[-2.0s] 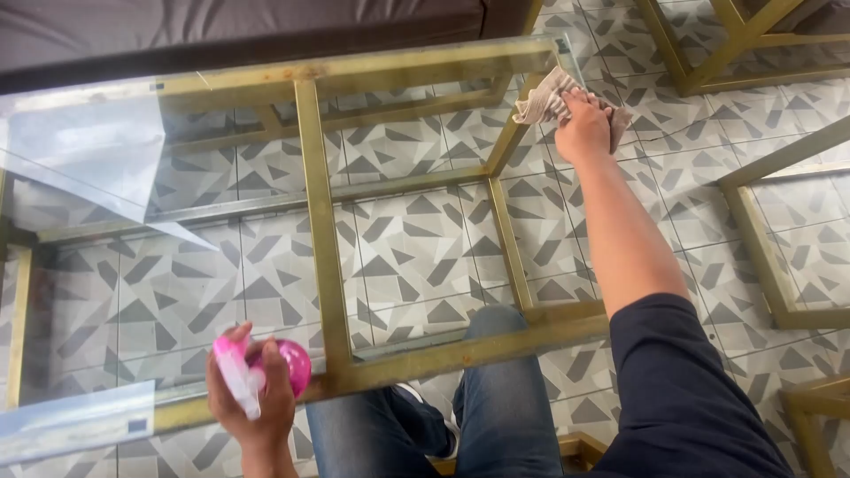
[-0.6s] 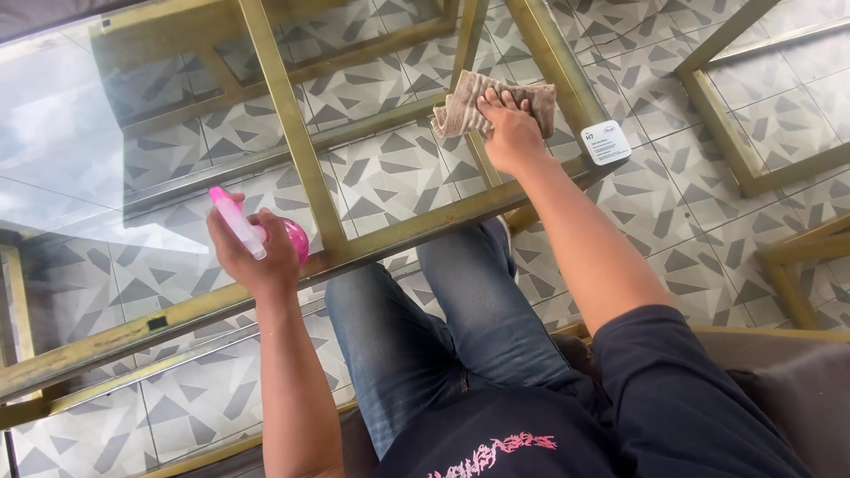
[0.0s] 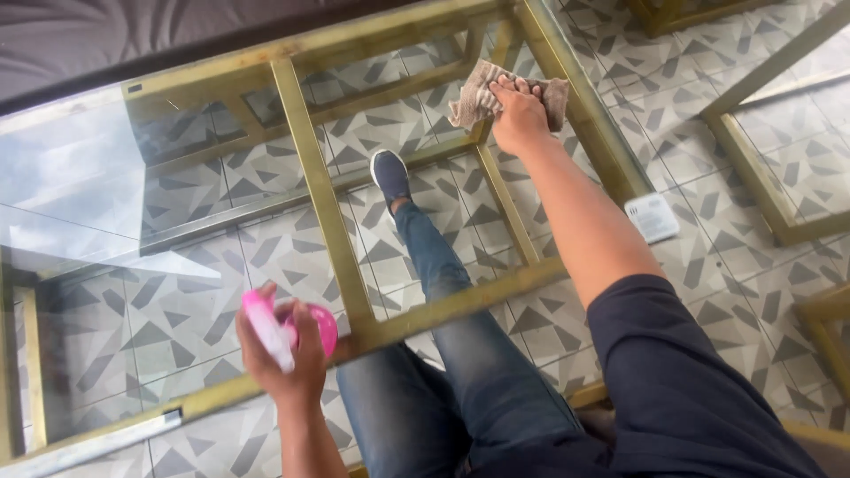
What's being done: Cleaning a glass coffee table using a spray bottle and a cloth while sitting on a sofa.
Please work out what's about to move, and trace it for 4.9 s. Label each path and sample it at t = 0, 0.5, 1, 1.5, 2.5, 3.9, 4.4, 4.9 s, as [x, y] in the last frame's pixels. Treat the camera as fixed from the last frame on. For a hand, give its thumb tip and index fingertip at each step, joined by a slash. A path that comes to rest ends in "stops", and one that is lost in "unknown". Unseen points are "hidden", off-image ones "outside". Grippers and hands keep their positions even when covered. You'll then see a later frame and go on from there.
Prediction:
pink spray bottle: [295, 331] [295, 337] [330, 281] [361, 202] [309, 318] [311, 297] [312, 302] [316, 302]
beige striped cloth: [509, 98] [472, 3] [497, 111] [506, 124] [416, 14] [345, 29] [381, 174] [310, 68]
left hand: [294, 305]/[270, 292] [296, 325]/[274, 310] [334, 256]/[320, 235] [377, 175]/[376, 163] [309, 303]/[289, 288] [306, 280]/[291, 265] [311, 280]/[291, 259] [322, 283]/[296, 265]
right hand: [505, 113]/[493, 83] [464, 21]/outside [501, 136]/[475, 115] [506, 144]/[481, 123] [430, 40]/[396, 7] [335, 53]/[325, 26] [385, 208]/[357, 186] [297, 93]/[283, 73]

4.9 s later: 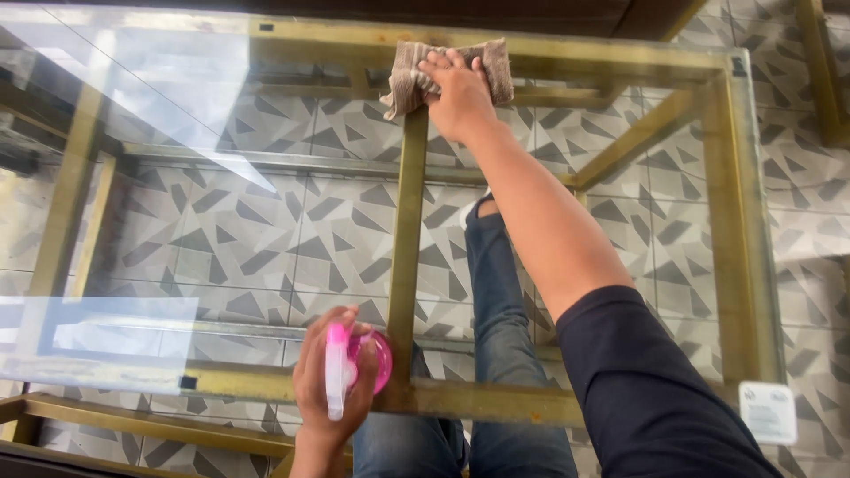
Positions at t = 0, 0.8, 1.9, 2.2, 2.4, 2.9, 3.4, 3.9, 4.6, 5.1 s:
pink spray bottle: [359, 364] [352, 367] [350, 375] [350, 370] [350, 369] [352, 361] [347, 340] [355, 345] [356, 375] [357, 376]
beige striped cloth: [449, 74] [496, 335] [586, 103] [681, 165] [657, 226] [653, 225] [732, 78] [667, 215] [520, 198] [475, 274]
left hand: [372, 341]/[355, 314] [357, 338]/[346, 312] [356, 347]/[343, 326] [360, 341]/[341, 323] [358, 340]/[343, 320] [361, 339]/[342, 311] [356, 318]/[336, 294] [365, 322]/[345, 291] [366, 350]/[347, 319] [361, 354]/[344, 321]
right hand: [425, 96]/[419, 68] [486, 375]/[462, 339] [560, 121]/[566, 80] [645, 183]/[665, 141] [623, 249]/[636, 203] [623, 241]/[635, 198] [702, 91]/[726, 51] [632, 239]/[646, 198] [493, 230]/[483, 186] [473, 313]/[433, 281]

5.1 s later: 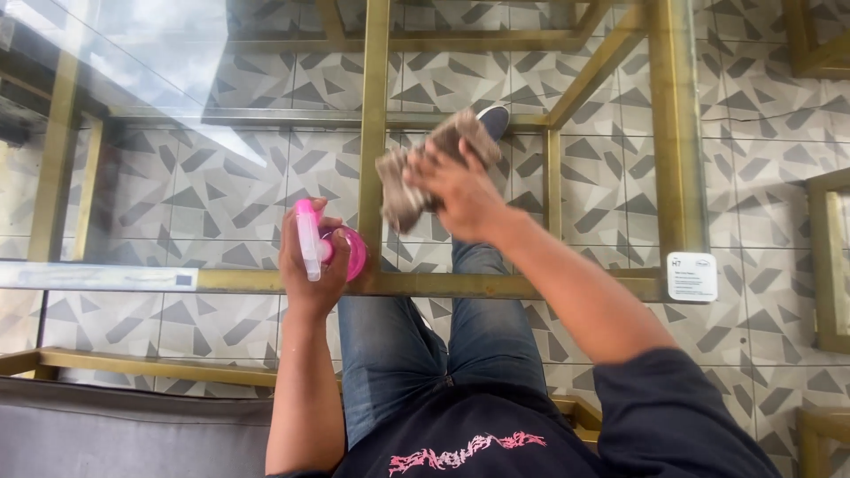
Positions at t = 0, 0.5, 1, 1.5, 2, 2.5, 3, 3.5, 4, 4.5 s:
pink spray bottle: [333, 248] [332, 245] [332, 246] [333, 246] [329, 245] [335, 242] [336, 247] [338, 241] [322, 228] [316, 222]
beige striped cloth: [436, 167] [445, 225] [456, 199] [561, 235] [375, 148] [548, 259] [590, 156] [619, 105] [660, 12] [540, 119]
left hand: [336, 231]/[317, 199] [338, 229]/[319, 197] [334, 230]/[314, 199] [332, 227]/[313, 198] [328, 233]/[308, 203] [331, 227]/[310, 201] [332, 234]/[310, 203] [335, 231]/[313, 197] [325, 213]/[319, 197] [329, 210]/[314, 186]
right hand: [437, 205]/[397, 174] [437, 257]/[408, 227] [458, 225]/[427, 205] [556, 255]/[527, 231] [385, 178]/[342, 157] [555, 285]/[527, 261] [582, 178]/[589, 130] [602, 115]/[614, 91] [658, 26]/[665, 12] [526, 151]/[526, 105]

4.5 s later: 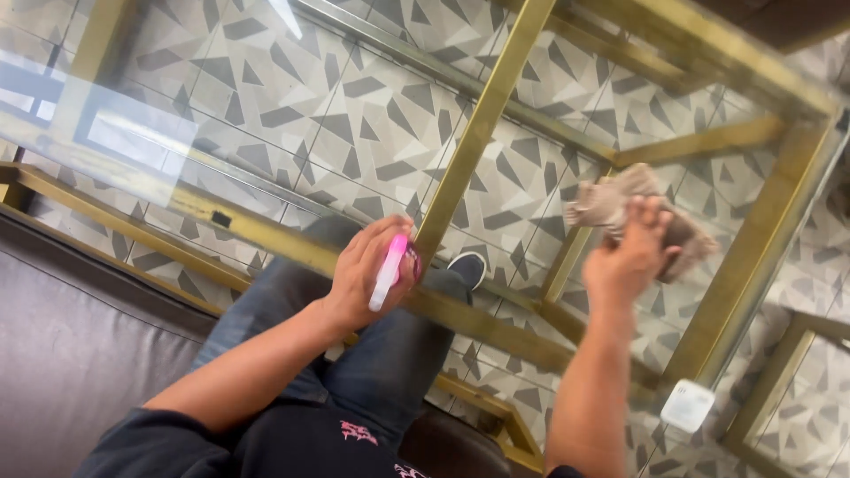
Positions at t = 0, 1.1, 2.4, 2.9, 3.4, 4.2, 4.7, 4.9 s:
pink spray bottle: [398, 267] [237, 238] [203, 275] [75, 229] [35, 176] [51, 179] [56, 177] [59, 179]
beige striped cloth: [640, 219] [420, 200] [489, 258] [350, 154] [414, 273] [405, 239] [367, 208] [352, 107]
left hand: [415, 257]/[411, 228] [257, 225]/[248, 188] [227, 263]/[242, 242] [101, 205]/[86, 178] [56, 148]/[9, 113] [66, 153]/[32, 129] [71, 153]/[35, 132] [70, 155]/[41, 132]
right hand: [607, 238]/[636, 199] [393, 208]/[401, 171] [464, 262]/[486, 236] [326, 178]/[322, 129] [406, 286]/[399, 251] [402, 260]/[385, 220] [358, 230]/[336, 187] [350, 135]/[322, 82]

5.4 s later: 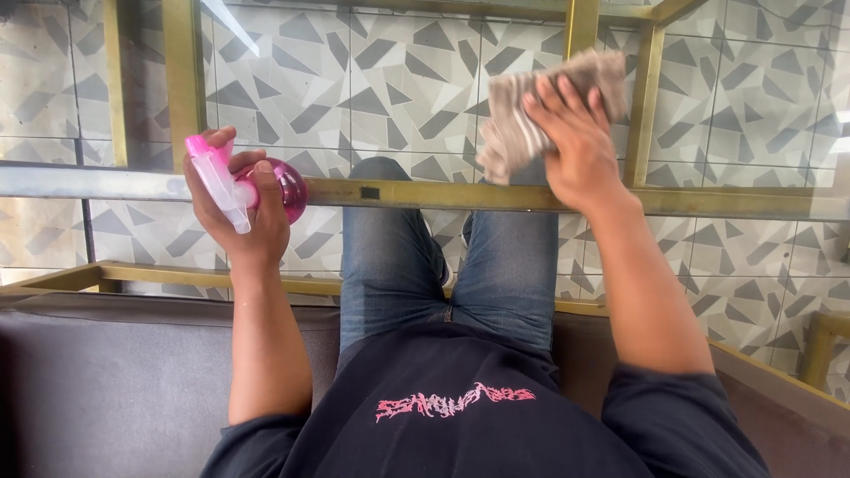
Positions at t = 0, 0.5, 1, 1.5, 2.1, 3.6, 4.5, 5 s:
beige striped cloth: [552, 112] [469, 141] outside [424, 144] outside [440, 115] [476, 128] [486, 105]
right hand: [548, 146]/[529, 97] [458, 172]/[426, 139] [399, 10]/outside [413, 186]/[388, 146] [431, 10]/outside [415, 141]/[427, 93] [516, 162]/[484, 146] [490, 121]/[480, 92]

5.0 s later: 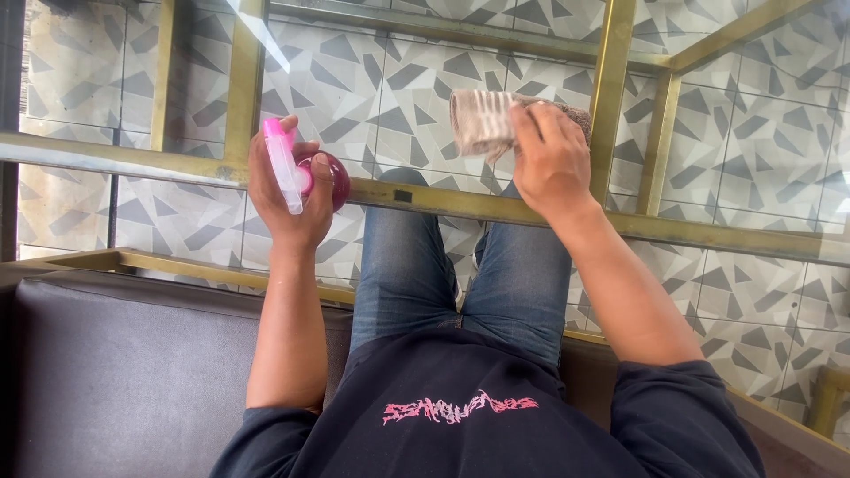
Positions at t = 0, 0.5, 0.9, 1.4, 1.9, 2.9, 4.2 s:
pink spray bottle: [311, 177] [313, 172] [311, 174] [310, 167] [314, 174] [309, 173] [243, 173]
beige striped cloth: [518, 123] [481, 57] [456, 161] [517, 64] [322, 45] [269, 57] [292, 58]
left hand: [316, 155]/[287, 123] [318, 149]/[294, 123] [314, 151]/[292, 124] [314, 146]/[292, 116] [317, 153]/[296, 127] [320, 154]/[291, 118] [252, 152]/[214, 117]
right hand: [520, 138]/[514, 111] [474, 70]/[470, 35] [454, 177]/[433, 156] [519, 86]/[499, 45] [344, 57]/[290, 36] [283, 80]/[237, 60] [299, 79]/[260, 56]

